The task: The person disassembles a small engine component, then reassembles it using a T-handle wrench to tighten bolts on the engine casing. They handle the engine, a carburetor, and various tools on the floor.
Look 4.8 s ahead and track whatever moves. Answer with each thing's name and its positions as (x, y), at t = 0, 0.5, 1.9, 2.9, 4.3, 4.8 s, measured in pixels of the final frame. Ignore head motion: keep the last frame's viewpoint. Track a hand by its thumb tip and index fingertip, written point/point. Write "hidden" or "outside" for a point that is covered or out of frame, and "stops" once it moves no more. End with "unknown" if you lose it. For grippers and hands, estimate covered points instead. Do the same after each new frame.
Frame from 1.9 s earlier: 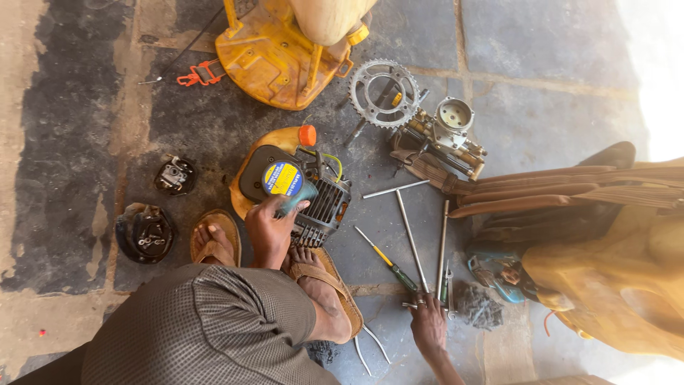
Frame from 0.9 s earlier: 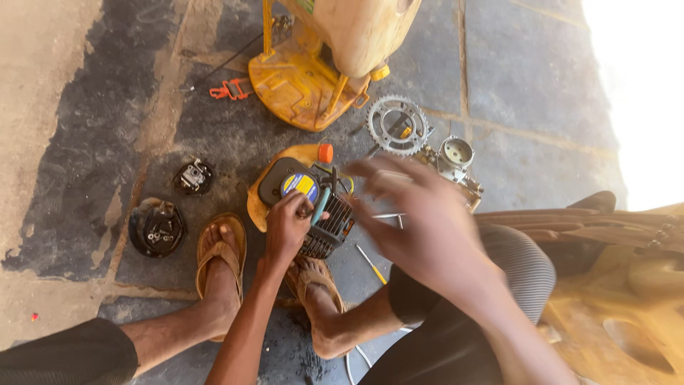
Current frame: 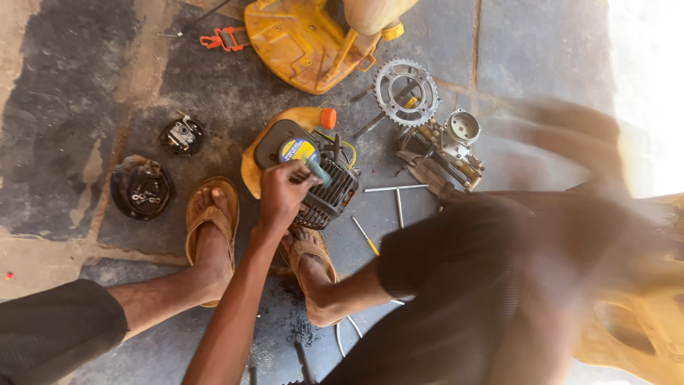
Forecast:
teal T-handle wrench: (316, 171) (280, 169) (323, 170) (321, 183) (333, 158) (324, 152)
left hand: (323, 175)/(315, 170) (280, 181)/(292, 172) (317, 180)/(324, 164) (326, 179)/(323, 168) (306, 174)/(268, 151) (310, 168)/(267, 152)
right hand: (518, 207)/(540, 182) (335, 316)/(350, 288) (339, 198)/(338, 165) (327, 188)/(315, 165) (337, 187)/(324, 182) (338, 175)/(320, 160)

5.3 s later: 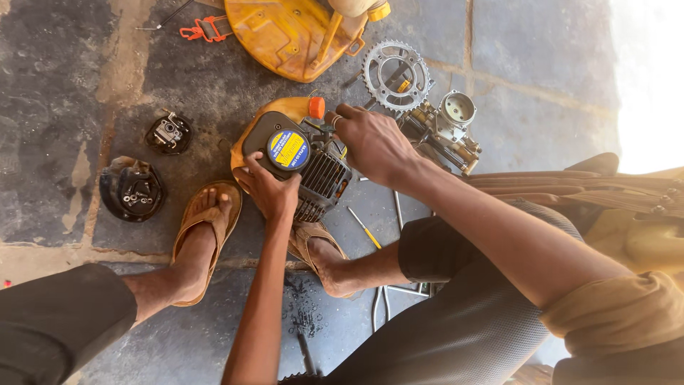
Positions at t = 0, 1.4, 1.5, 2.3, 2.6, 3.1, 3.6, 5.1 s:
teal T-handle wrench: (332, 124) (333, 132) (333, 131) (340, 126) (318, 128) (316, 130) (324, 133) (327, 158)
left hand: (300, 167)/(256, 142) (299, 136)/(261, 113) (299, 136)/(261, 112) (330, 158)/(277, 110) (329, 160)/(279, 112) (328, 149)/(280, 117) (322, 157)/(292, 120) (315, 175)/(298, 135)
right hand: (360, 142)/(341, 129) (343, 132)/(329, 115) (339, 131)/(334, 120) (346, 140)/(341, 127) (345, 145)/(318, 127) (344, 153)/(325, 131) (329, 157)/(332, 146) (336, 174)/(339, 166)

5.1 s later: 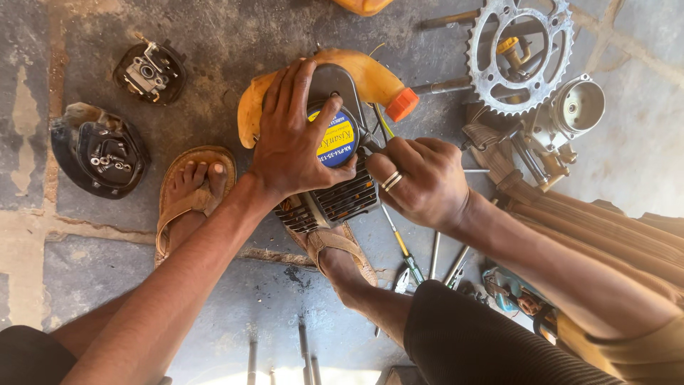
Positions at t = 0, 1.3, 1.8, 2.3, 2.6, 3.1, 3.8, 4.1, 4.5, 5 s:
small engine with yellow fuel tank: (324, 139) (326, 153) stops
teal T-handle wrench: (372, 152) (363, 169) (369, 156) (388, 147) (374, 152) (377, 132) (359, 129) (366, 130) (370, 142) (374, 155)
left hand: (348, 156)/(336, 98) (367, 177)/(371, 173) (363, 152)/(385, 154) (359, 156)/(382, 149) (369, 153)/(378, 145) (373, 147)/(385, 134) (354, 143)/(375, 134) (349, 142)/(384, 133) (363, 147)/(378, 136) (378, 156)/(372, 148)
right hand: (378, 174)/(386, 172) (402, 217)/(355, 176) (436, 202)/(378, 149) (406, 195)/(389, 192) (429, 193)/(408, 177) (423, 361)/(391, 302) (441, 310)/(424, 250) (436, 304)/(418, 242) (429, 240)/(447, 197) (391, 175)/(399, 139)

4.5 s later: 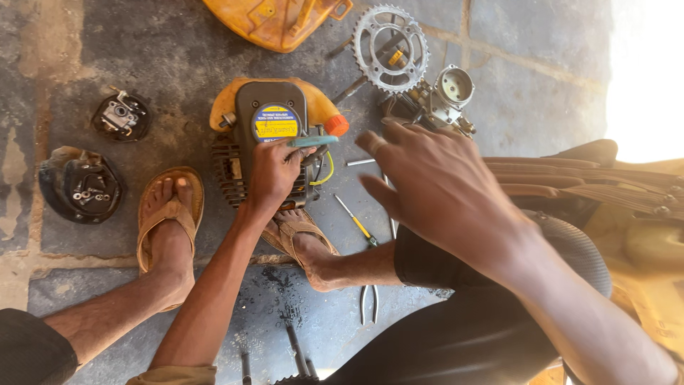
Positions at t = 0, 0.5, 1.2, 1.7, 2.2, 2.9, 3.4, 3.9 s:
teal T-handle wrench: (312, 141) (316, 149) (298, 138) (308, 143) (304, 134) (315, 133) (311, 132) (298, 135)
left hand: (308, 147)/(317, 135) (320, 149)/(314, 143) (311, 140)/(321, 131) (316, 141)/(306, 135) (306, 138)/(322, 126) (321, 141)/(319, 134) (313, 137)/(317, 130) (306, 139)/(317, 130)
right hand: (359, 176)/(366, 147) (329, 153)/(329, 126) (310, 134)/(325, 114) (309, 145)/(322, 126) (316, 134)/(310, 117) (316, 142)/(316, 131) (318, 122)/(310, 100) (315, 130)/(314, 94)

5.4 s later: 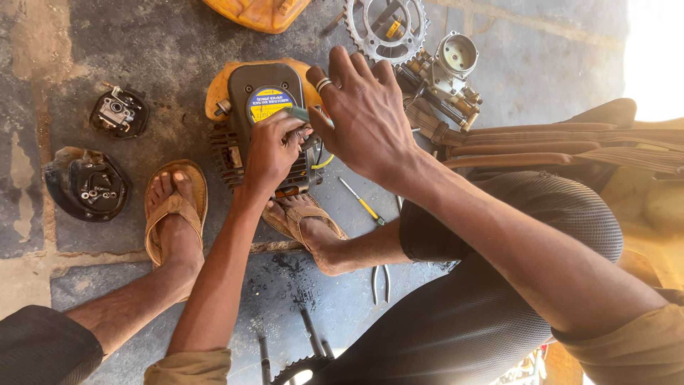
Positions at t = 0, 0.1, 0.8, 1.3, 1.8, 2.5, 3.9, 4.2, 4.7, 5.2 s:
teal T-handle wrench: (306, 117) (310, 128) (300, 122) (305, 130) (307, 114) (299, 122) (316, 104) (323, 64) (313, 66) (314, 58)
left hand: (312, 125)/(316, 116) (316, 125)/(316, 119) (315, 135)/(315, 122) (310, 126)/(310, 116) (311, 125)/(317, 108) (311, 126)/(305, 119) (307, 127)/(298, 108) (299, 113)/(280, 83) (300, 117)/(281, 86) (303, 116)/(284, 87)
right hand: (315, 114)/(315, 70) (315, 113)/(317, 69) (319, 134)/(306, 128) (308, 123)/(300, 76) (309, 121)/(302, 72) (304, 124)/(299, 61) (323, 108)/(327, 93) (333, 73)/(336, 59) (313, 75)/(319, 62) (318, 65)/(318, 51)

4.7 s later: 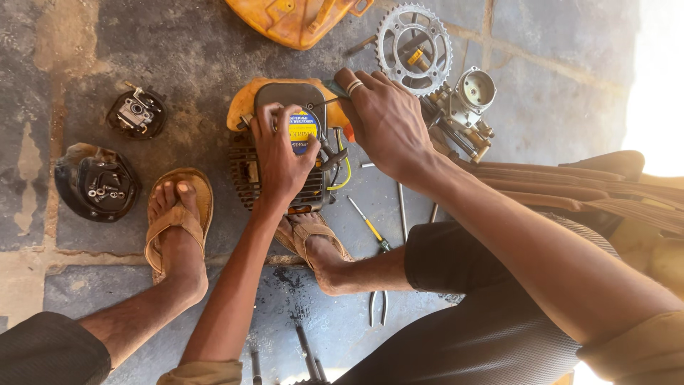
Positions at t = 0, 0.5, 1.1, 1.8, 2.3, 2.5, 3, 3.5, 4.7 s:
teal T-handle wrench: (338, 89) (339, 80) (324, 89) (327, 92) hidden hidden hidden hidden hidden
left hand: (316, 133)/(301, 102) (319, 133)/(304, 103) (339, 119)/(285, 81) (340, 124)/(302, 74) (335, 128)/(301, 79) (334, 128)/(300, 79) (328, 136)/(296, 87) (325, 147)/(290, 97) (328, 145)/(285, 90)
right hand: (337, 97)/(344, 85) (342, 88)/(344, 74) (341, 108)/(337, 80) (329, 89)/(324, 77) (336, 105)/(325, 88) (334, 107)/(320, 87) (324, 113)/(310, 93) (319, 129)/(302, 105) (324, 111)/(320, 94)

